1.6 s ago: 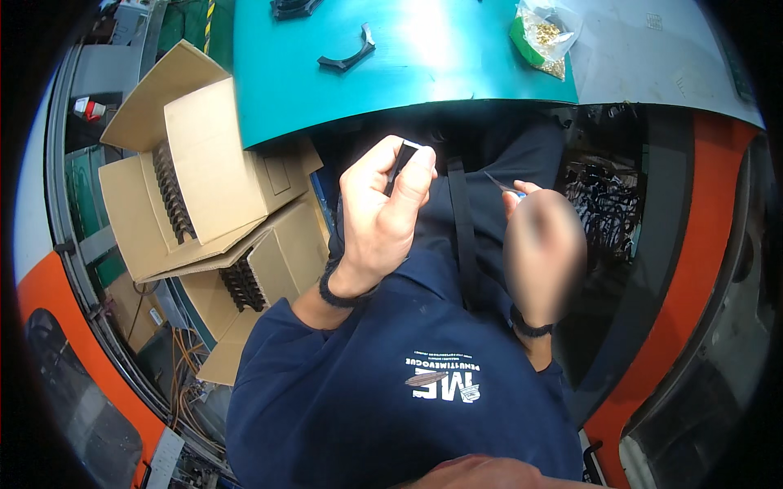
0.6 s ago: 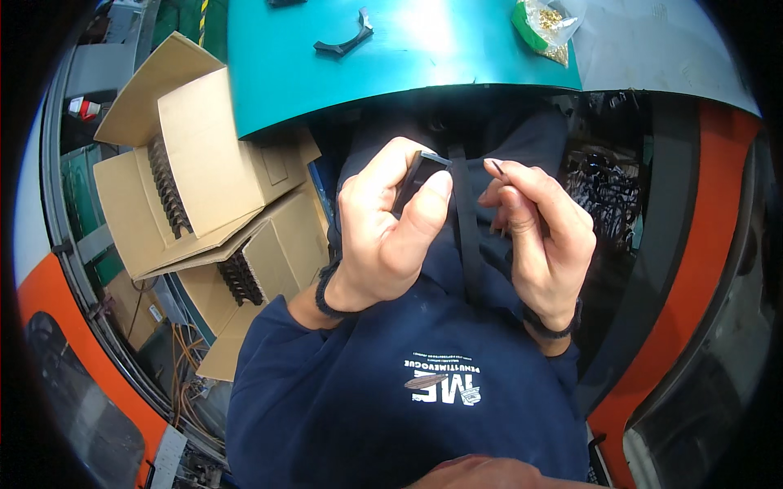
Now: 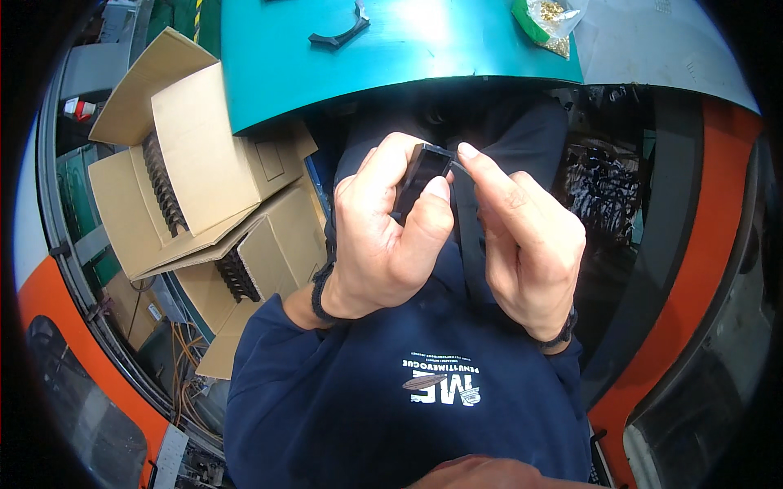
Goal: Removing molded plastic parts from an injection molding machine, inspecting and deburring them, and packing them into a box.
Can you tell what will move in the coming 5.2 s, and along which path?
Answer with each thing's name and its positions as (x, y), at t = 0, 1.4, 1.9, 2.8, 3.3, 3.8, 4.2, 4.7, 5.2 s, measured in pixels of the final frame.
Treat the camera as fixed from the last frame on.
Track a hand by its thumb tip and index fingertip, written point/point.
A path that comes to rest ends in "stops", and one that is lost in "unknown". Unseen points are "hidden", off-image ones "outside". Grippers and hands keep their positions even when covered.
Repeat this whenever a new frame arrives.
curved black plastic bracket: (422, 178) (425, 179) (432, 181) (433, 182) (434, 181) (374, 155) (266, 14) (279, 3) outside
deburring knife: (475, 183) (463, 175) (464, 176) (467, 179) (466, 181) (530, 182) (499, 211) (472, 236) (453, 252)
left hand: (436, 185)/(437, 177) (448, 184)/(438, 174) (476, 191)/(449, 176) (479, 193)/(451, 175) (479, 192)/(454, 173) (415, 137)/(415, 153) (289, 21)/(280, 12) (281, 11)/outside (290, 2)/outside
right hand: (500, 206)/(469, 147) (483, 215)/(459, 149) (487, 217)/(465, 152) (485, 214)/(466, 155) (481, 216)/(464, 162) (527, 187)/(521, 148) (467, 225)/(468, 195) (459, 226)/(450, 210) (440, 239)/(429, 234)

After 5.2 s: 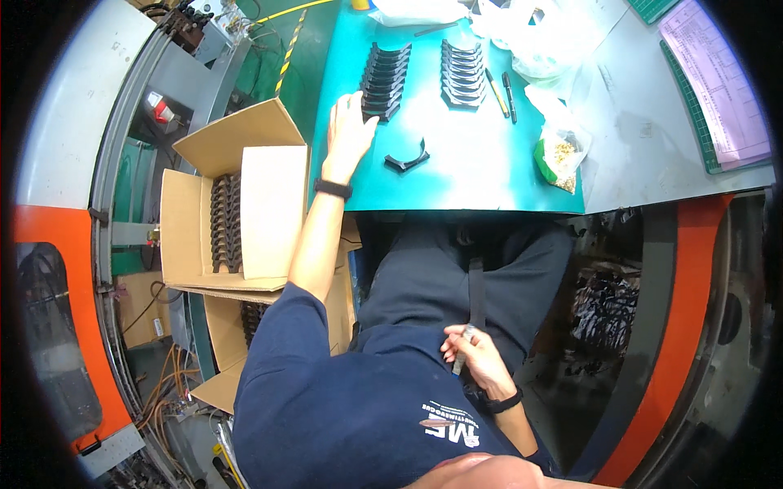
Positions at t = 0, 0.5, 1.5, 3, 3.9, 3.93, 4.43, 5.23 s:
curved black plastic bracket: (410, 163) (468, 206) (505, 293) (526, 293) (501, 292) (499, 294) (484, 289) (481, 285)
deburring knife: (462, 348) (520, 285) (553, 298) (558, 299) (572, 295) (568, 299) (555, 290) (515, 296)
left hand: (375, 116)/(361, 93) (445, 218)/(449, 207) (486, 305)/(486, 242) (484, 291)/(500, 271) (461, 266)/(480, 276) (458, 261)/(479, 274) (489, 300)/(493, 289) (488, 286)/(488, 281)
right hand: (453, 335)/(445, 332) (494, 281)/(491, 271) (511, 295)/(535, 254) (538, 290)/(525, 277) (559, 289)/(545, 277) (559, 289)/(547, 277) (541, 285)/(551, 261) (499, 296)/(521, 282)

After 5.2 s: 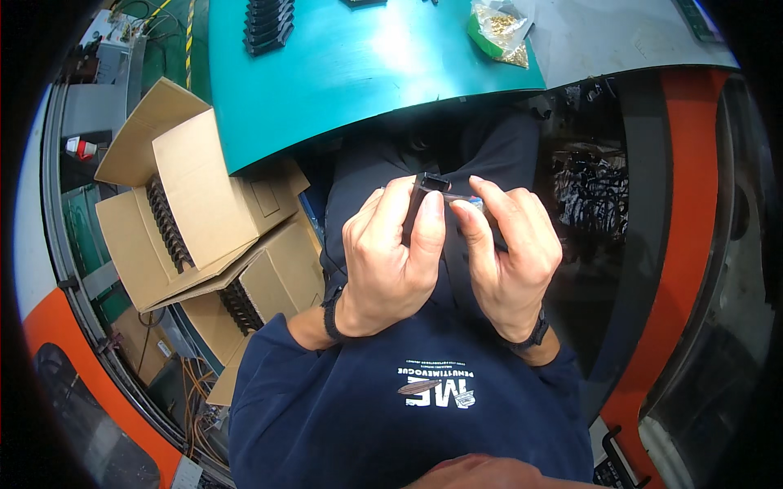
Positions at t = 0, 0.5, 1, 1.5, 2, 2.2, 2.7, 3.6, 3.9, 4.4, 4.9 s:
curved black plastic bracket: (422, 202) (416, 203) (414, 202) (412, 200) (415, 195) (401, 164) (267, 71) (271, 57) hidden hidden hidden
deburring knife: (475, 204) (470, 201) (468, 200) (463, 198) (472, 181) (483, 173) (486, 199) (451, 68) (450, 44) (464, 52) (464, 52)
left hand: (434, 200)/(434, 192) (432, 196)/(427, 202) (432, 194)/(427, 201) (430, 192)/(422, 199) (436, 191)/(428, 201) (411, 151)/(410, 181) (308, 69)/(299, 65) (245, 67)/(224, 59) (149, 197)/(148, 202) (305, 214)/(264, 190) (256, 264)/(247, 255)
right hand: (453, 209)/(478, 184) (449, 208)/(473, 185) (447, 206)/(471, 184) (442, 203)/(466, 183) (464, 191)/(483, 174) (486, 180)/(499, 169) (490, 190)/(491, 187) (450, 76)/(453, 58) (449, 62)/(456, 41) (466, 106)/(470, 91) (287, 204)/(250, 195)

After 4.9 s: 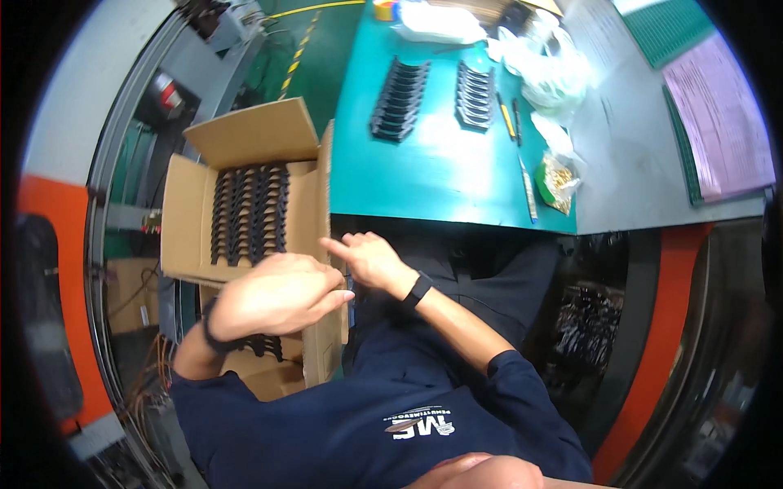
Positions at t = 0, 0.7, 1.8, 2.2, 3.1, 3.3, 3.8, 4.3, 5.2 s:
stack of black plastic brackets: (475, 97) (469, 101) (478, 93) (226, 134) (291, 226) (294, 245) (305, 251) (306, 254) hidden
open cardboard box: (254, 208) (243, 196) (234, 203) (255, 214) (246, 213) (251, 217) (249, 217) (245, 214) (242, 213)
left hand: (348, 295)/(333, 286) (463, 136)/(463, 107) (471, 118)/(480, 66) (227, 105)/(231, 109) (305, 198)/(280, 243) (303, 212)/(286, 259) (313, 221)/(294, 269) (304, 230)/(286, 283) (381, 153)/(389, 132)
right hand: (352, 261)/(326, 239) (335, 277)/(311, 254) (338, 273)/(313, 254) (343, 264)/(325, 245) (370, 271)/(346, 261) (369, 269)/(349, 260) (370, 263)/(346, 256) (371, 272)/(346, 265) (355, 283)/(329, 272)

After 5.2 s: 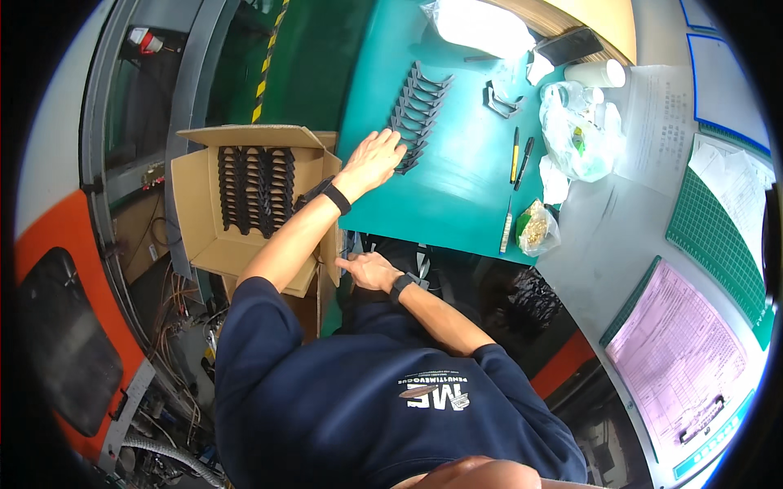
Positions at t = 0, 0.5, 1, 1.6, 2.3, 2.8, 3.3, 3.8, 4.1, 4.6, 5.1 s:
stack of black plastic brackets: (415, 120) (417, 122) (284, 267) (287, 277) (304, 274) (282, 287) hidden hidden hidden hidden hidden
open cardboard box: (254, 196) (256, 196) (260, 200) (257, 204) (246, 213) (251, 210) (251, 210) hidden hidden hidden hidden
orange sliding machine door with window: (593, 410) (593, 410) (593, 410) (593, 410) (593, 410) (593, 410) (593, 410) (593, 410) (582, 461) (645, 388) (756, 235)
left hand: (389, 169)/(400, 148) (390, 171)/(434, 131) (335, 313)/(232, 256) (289, 262)/(287, 283) (305, 253)/(296, 280) (271, 282)/(275, 289) (529, 432)/(543, 421) (579, 414)/(587, 414) (571, 407)/(575, 405) (513, 419)/(531, 418) (588, 350)/(580, 344)
right hand: (356, 272)/(337, 260) (354, 273)/(336, 259) (361, 253)/(351, 252) (377, 241)/(358, 230) (372, 250)/(359, 241) (398, 261)/(386, 255) (495, 302)/(494, 296) outside (470, 484)/(471, 477) (511, 474)/(511, 469) (628, 434)/(628, 431)

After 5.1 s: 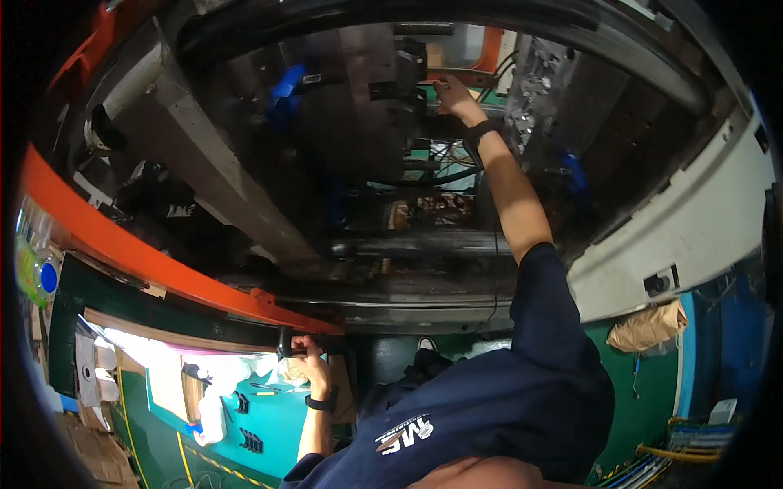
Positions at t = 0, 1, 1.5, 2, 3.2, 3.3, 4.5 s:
orange sliding machine door with window: (141, 263) (157, 266) stops
black molded plastic part: (420, 93) (415, 108) (413, 116) (418, 107) (389, 300) (391, 301) (297, 463)
black molded plastic part: hidden hidden hidden hidden (429, 59) (427, 60) (319, 415)
left hand: (304, 335)/(308, 342) (419, 272)/(427, 279) (396, 276)/(404, 283) (409, 271)/(415, 276) (384, 287)/(398, 288) (385, 288)/(399, 290) (293, 434)/(285, 436)
right hand: (432, 82)/(438, 78) (465, 289)/(460, 269) (418, 124)/(418, 113) (427, 108)/(431, 97) (428, 63)/(430, 56) (425, 63)/(425, 57) (313, 415)/(325, 413)

